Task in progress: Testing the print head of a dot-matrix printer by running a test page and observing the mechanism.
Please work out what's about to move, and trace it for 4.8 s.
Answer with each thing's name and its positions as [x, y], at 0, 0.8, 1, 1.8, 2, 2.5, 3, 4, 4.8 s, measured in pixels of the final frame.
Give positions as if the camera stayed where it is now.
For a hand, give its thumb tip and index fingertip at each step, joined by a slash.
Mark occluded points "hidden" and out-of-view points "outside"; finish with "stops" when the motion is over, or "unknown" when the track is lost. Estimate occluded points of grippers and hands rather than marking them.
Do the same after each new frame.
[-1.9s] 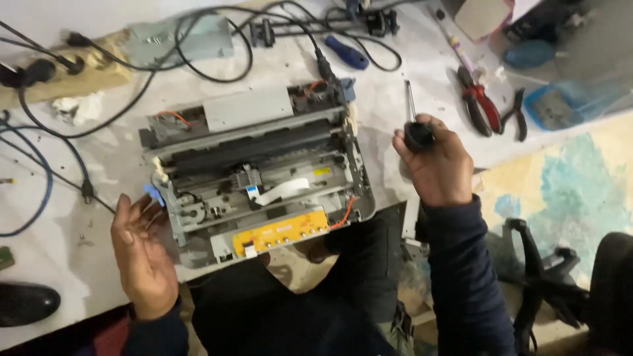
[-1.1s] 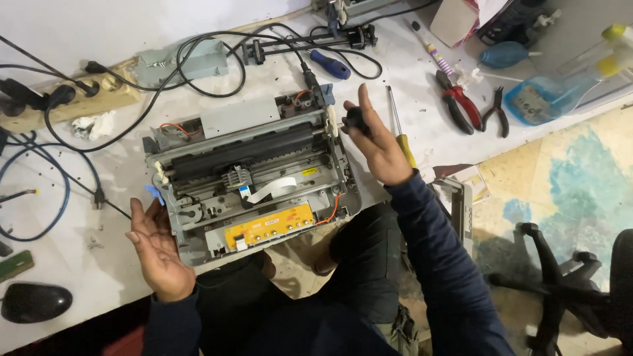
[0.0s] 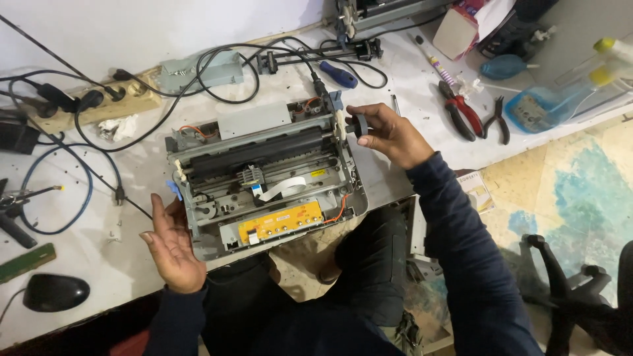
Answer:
left hand: [144, 237]/[155, 196] [144, 236]/[150, 198] [146, 233]/[151, 196] [140, 237]/[153, 196] [134, 236]/[151, 195] [66, 249]/[56, 190] [302, 79]/[322, 78] [305, 74]/[328, 86] [311, 73]/[308, 75]
right hand: [358, 143]/[353, 112] [361, 116]/[353, 126] [369, 115]/[355, 123] [365, 129]/[354, 114] [367, 150]/[370, 129] [357, 227]/[365, 199] [371, 223]/[367, 196] [366, 214]/[373, 188] [367, 219]/[378, 193]

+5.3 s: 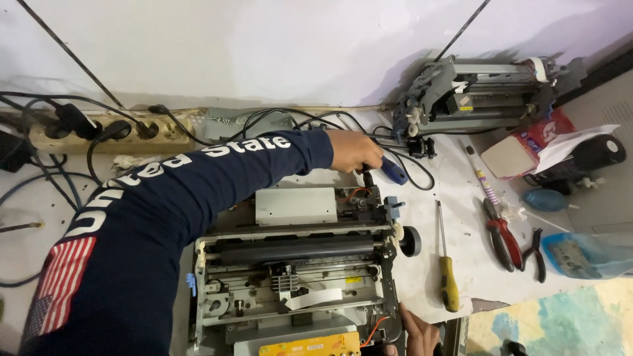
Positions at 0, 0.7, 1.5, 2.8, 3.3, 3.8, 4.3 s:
left hand: [361, 163]/[359, 168] [365, 175]/[360, 177] [360, 171]/[358, 178] outside outside outside outside/[148, 355]
right hand: [390, 341]/[403, 304] [376, 349]/[407, 307] [385, 334]/[402, 302] [377, 347]/[402, 320] [378, 344]/[404, 317] outside/[403, 318] outside/[401, 318]

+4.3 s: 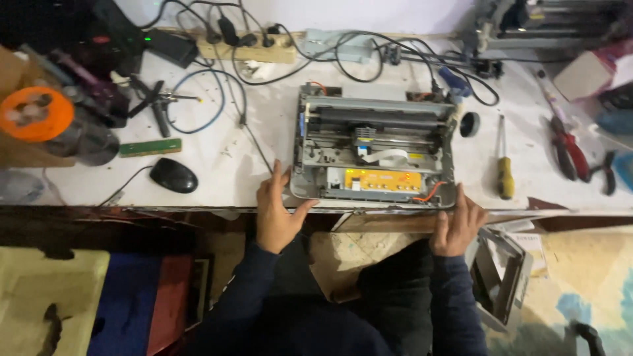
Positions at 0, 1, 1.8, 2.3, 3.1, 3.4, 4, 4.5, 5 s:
left hand: [319, 202]/[278, 164] [316, 201]/[276, 163] [316, 202]/[276, 164] [316, 203]/[278, 165] [317, 198]/[283, 157] [266, 220]/[268, 211] [264, 221]/[265, 211] [253, 199]/[250, 187] [244, 229]/[242, 230]
right hand: [440, 214]/[460, 185] [441, 212]/[459, 186] [440, 212]/[459, 185] [441, 213]/[460, 185] [449, 203]/[462, 180] [449, 205]/[462, 181] [430, 256]/[431, 252] [394, 287]/[404, 269] [371, 284]/[373, 270]

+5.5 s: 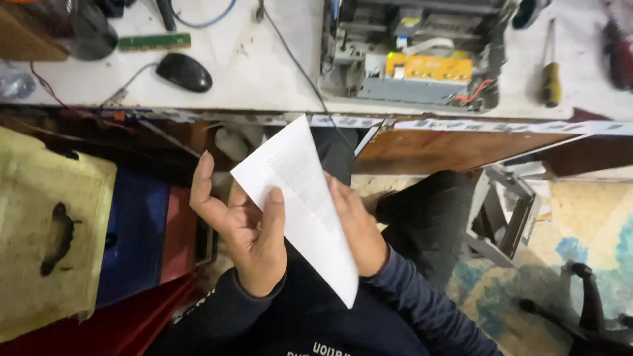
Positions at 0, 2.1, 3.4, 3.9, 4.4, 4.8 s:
white printed test page: [300, 203] outside outside outside outside outside
left hand: [275, 193]/[214, 162] outside outside outside outside outside

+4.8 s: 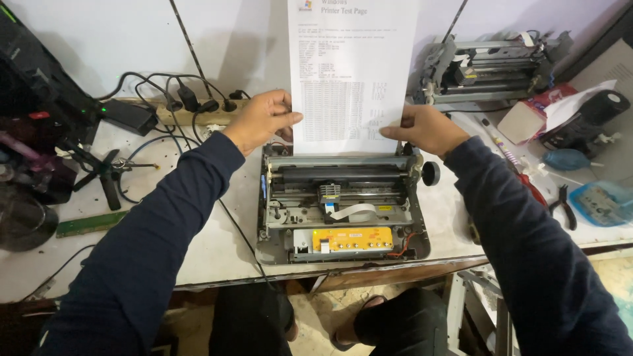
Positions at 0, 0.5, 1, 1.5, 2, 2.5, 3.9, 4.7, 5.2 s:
white printed test page: [349, 69] [350, 63] [348, 68] [350, 70] [348, 74] [348, 86] [345, 93] [340, 127] [340, 127]
left hand: [303, 117]/[298, 113] [300, 115]/[295, 106] [298, 123]/[292, 114] [298, 130]/[294, 121] [297, 132]/[292, 124] [304, 135]/[298, 127] [306, 140]/[300, 137] [281, 123]/[280, 117] [232, 238]/[226, 212]
right hand: [377, 134]/[383, 121] [379, 126]/[383, 113] [379, 130]/[381, 118] [379, 136]/[379, 124] [378, 144]/[377, 127] [377, 131]/[379, 122] [381, 136]/[385, 130] [450, 173]/[452, 167] [412, 272]/[441, 238]

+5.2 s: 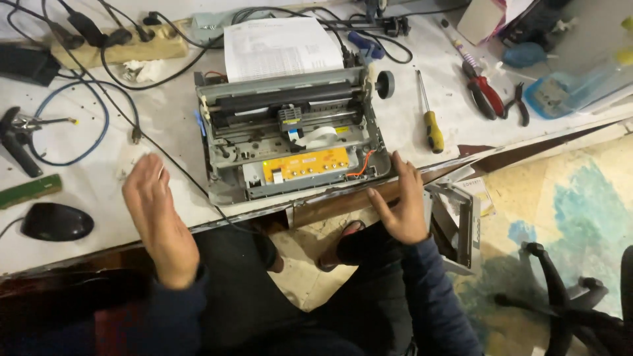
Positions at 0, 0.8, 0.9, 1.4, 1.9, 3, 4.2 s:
left hand: [157, 184]/[147, 157] [357, 252]/[356, 224] [357, 248]/[358, 220] [356, 239]/[358, 210] [348, 221]/[340, 196] [353, 217]/[337, 186] [352, 218]/[336, 186]
right hand: [370, 191]/[396, 153] [373, 180]/[391, 157] [371, 180]/[391, 157] [369, 180]/[390, 156] [370, 180]/[390, 157] [373, 180]/[391, 157] [392, 189]/[391, 157]

